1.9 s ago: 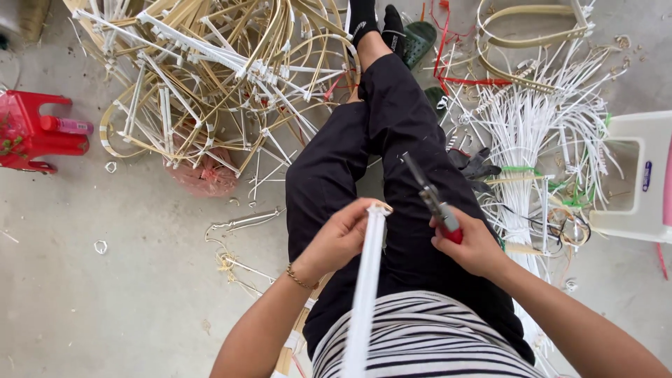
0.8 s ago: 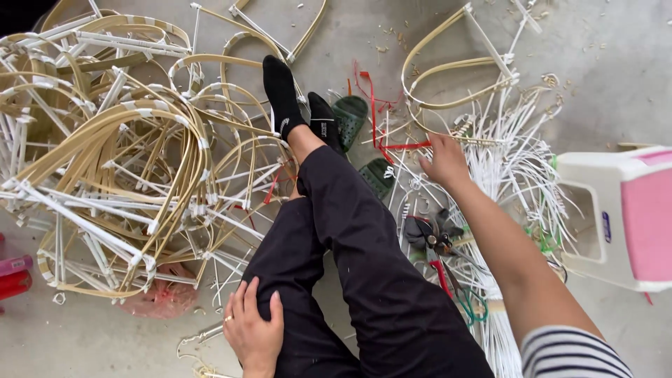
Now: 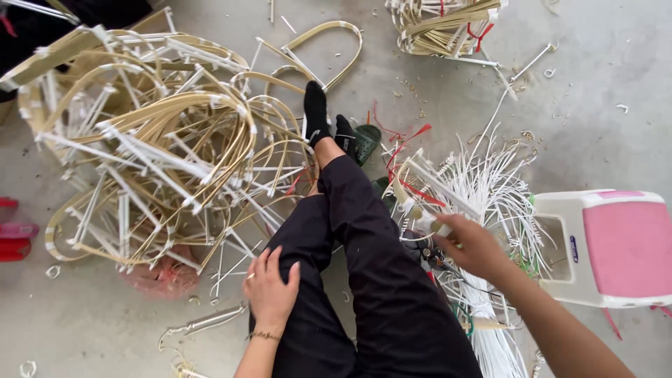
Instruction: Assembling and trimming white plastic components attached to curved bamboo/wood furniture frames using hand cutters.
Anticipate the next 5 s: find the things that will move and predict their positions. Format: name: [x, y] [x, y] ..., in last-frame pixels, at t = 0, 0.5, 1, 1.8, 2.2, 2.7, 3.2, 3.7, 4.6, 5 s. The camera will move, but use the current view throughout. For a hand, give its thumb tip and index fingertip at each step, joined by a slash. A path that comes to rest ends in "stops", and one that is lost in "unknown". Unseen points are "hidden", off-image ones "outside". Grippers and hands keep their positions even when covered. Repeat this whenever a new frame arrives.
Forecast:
U-shaped bamboo frame with white crossbar: [433, 197] [358, 298] [355, 295] [325, 283] [352, 300] [346, 319] [351, 308] [364, 292] [353, 332] [240, 233]
U-shaped bamboo frame with white crossbar: [438, 167] [413, 216] stops
left hand: [295, 266]/[277, 249] [327, 300]/[324, 273] [322, 295]/[322, 270] [363, 334]/[362, 302] [320, 308]/[307, 280] [331, 321]/[322, 298] [327, 312]/[322, 293] outside [274, 291]/[273, 272] [163, 265]/[183, 259]
right hand: [435, 244]/[430, 222] [384, 288]/[375, 261] [381, 280]/[377, 259] [370, 315]/[370, 259] [407, 281]/[385, 259] [370, 311]/[362, 286] [381, 292]/[375, 274] [452, 230]/[411, 236] [446, 302]/[418, 323] [417, 281]/[399, 258]

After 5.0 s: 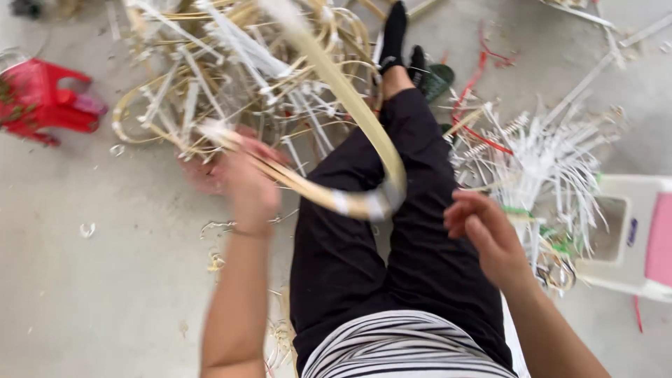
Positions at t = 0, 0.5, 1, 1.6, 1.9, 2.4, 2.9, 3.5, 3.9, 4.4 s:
U-shaped bamboo frame with white crossbar: [478, 155] [475, 153] [534, 123] [365, 220] [382, 201] [408, 200] [416, 235] [390, 240] [401, 248] [390, 239]
left hand: [234, 144]/[250, 146] [340, 202]/[323, 179] [337, 198]/[323, 181] [319, 193]/[338, 186] [324, 191]/[331, 179] [336, 206]/[335, 185] [355, 261]/[359, 239] [310, 197]/[323, 187] [314, 192]/[324, 174] [309, 182]/[325, 182]
right hand: [469, 219]/[455, 196] [459, 204]/[461, 199] [499, 177]/[493, 176] [443, 273]/[437, 247] [440, 262]/[424, 254] [488, 207]/[483, 172] [485, 196]/[470, 166] [473, 226]/[458, 193] [472, 264]/[466, 219] [485, 215]/[476, 173]

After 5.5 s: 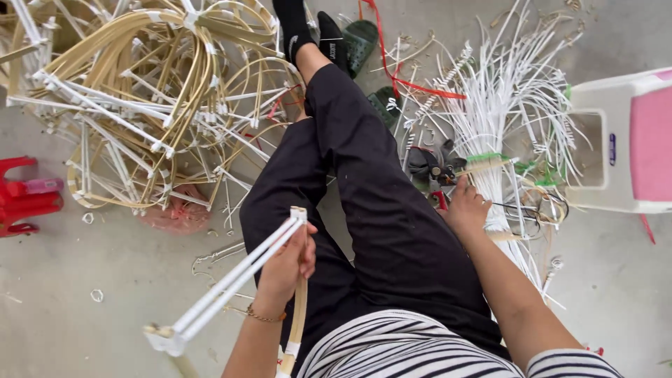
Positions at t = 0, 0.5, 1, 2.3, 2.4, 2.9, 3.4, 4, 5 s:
red-handled pruning shears: [441, 187] [483, 174] [405, 265] [391, 262] [392, 255] [459, 169] [459, 183] hidden hidden
U-shaped bamboo frame with white crossbar: [244, 320] [315, 346] [329, 358] [349, 365] [344, 357] [341, 264] [323, 239] [322, 223] [331, 242]
left hand: [299, 226]/[314, 233] [328, 248]/[339, 237] [329, 268]/[338, 249] [336, 261]/[350, 260] [335, 260]/[349, 259] [293, 282]/[279, 252] [306, 294]/[303, 267] [280, 247]/[288, 212] [282, 264]/[230, 215]
right hand: [433, 212]/[467, 176] [463, 219]/[462, 197] [417, 300]/[412, 282] [411, 299]/[377, 245] [410, 286]/[386, 249] [457, 205]/[468, 165] [458, 189]/[468, 174] [337, 221]/[326, 199] [384, 248]/[355, 203]

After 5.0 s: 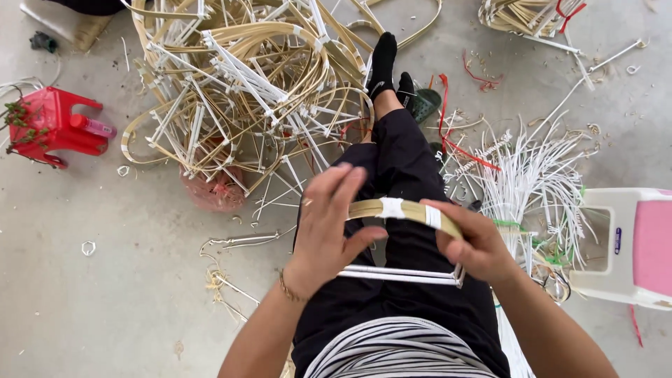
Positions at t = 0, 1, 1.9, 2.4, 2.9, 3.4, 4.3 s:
U-shaped bamboo frame with white crossbar: [397, 239] [406, 238] outside outside outside hidden hidden
left hand: [381, 226]/[357, 175] [397, 235]/[393, 216] [355, 212]/[346, 186] [351, 214]/[342, 189] [355, 212]/[346, 186] [373, 227]/[366, 199] [315, 262]/[296, 238]
right hand: [442, 256]/[424, 214] [437, 235]/[429, 219] [439, 269]/[459, 232] [534, 258]/[590, 226] [486, 262]/[533, 226] [491, 253]/[516, 222] [501, 250]/[520, 225]

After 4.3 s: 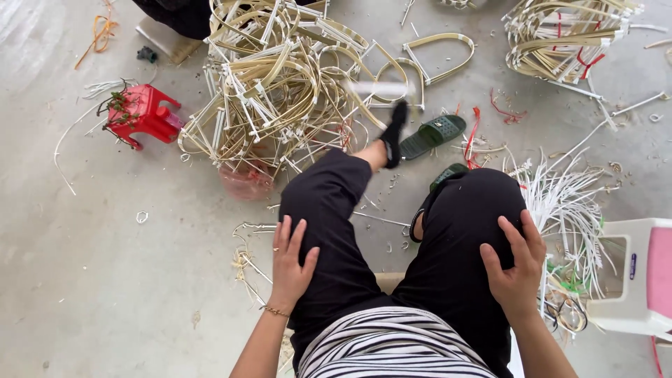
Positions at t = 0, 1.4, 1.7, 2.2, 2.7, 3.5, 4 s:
left hand: [314, 246]/[301, 221] [313, 272]/[299, 246] [322, 256]/[311, 231] [380, 240]/[382, 218] [342, 246]/[342, 225] [381, 240]/[398, 221] [397, 214]/[406, 207]
right hand: [484, 247]/[501, 222] [483, 247]/[498, 226] [486, 248]/[501, 223] [486, 257]/[501, 232] [503, 248]/[517, 225] [532, 164]/[529, 154] [496, 136]/[497, 134]

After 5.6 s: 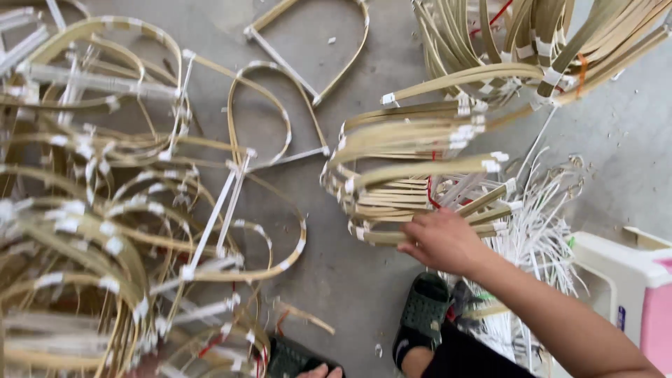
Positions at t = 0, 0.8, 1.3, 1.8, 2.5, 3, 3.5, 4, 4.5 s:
bundle of bamboo frames: [420, 173] [500, 283] [461, 257] [397, 282] [436, 254] [430, 252] [440, 258] stops
green-handled scissors: hidden hidden outside [488, 339] outside [493, 352] [502, 357] [511, 362] [511, 362]
red tie string: [433, 189] outside [468, 315] [419, 280] [453, 262] [445, 260] [141, 335] outside hidden
U-shaped bamboo frame with white crossbar: hidden hidden hidden hidden hidden hidden [409, 244] [409, 244] [417, 209]
left hand: [333, 372]/[336, 362] [403, 325]/[371, 278] [410, 299]/[408, 296] [416, 303]/[407, 295] [454, 297]/[445, 289] [466, 310]/[455, 304] outside unknown
right hand: [402, 248]/[407, 231] outside [671, 253]/[652, 244] [471, 338]/[481, 315] [513, 362]/[473, 359] [485, 312]/[459, 326] [495, 355]/[492, 333] [543, 313]/[546, 303] [441, 250]/[437, 241]

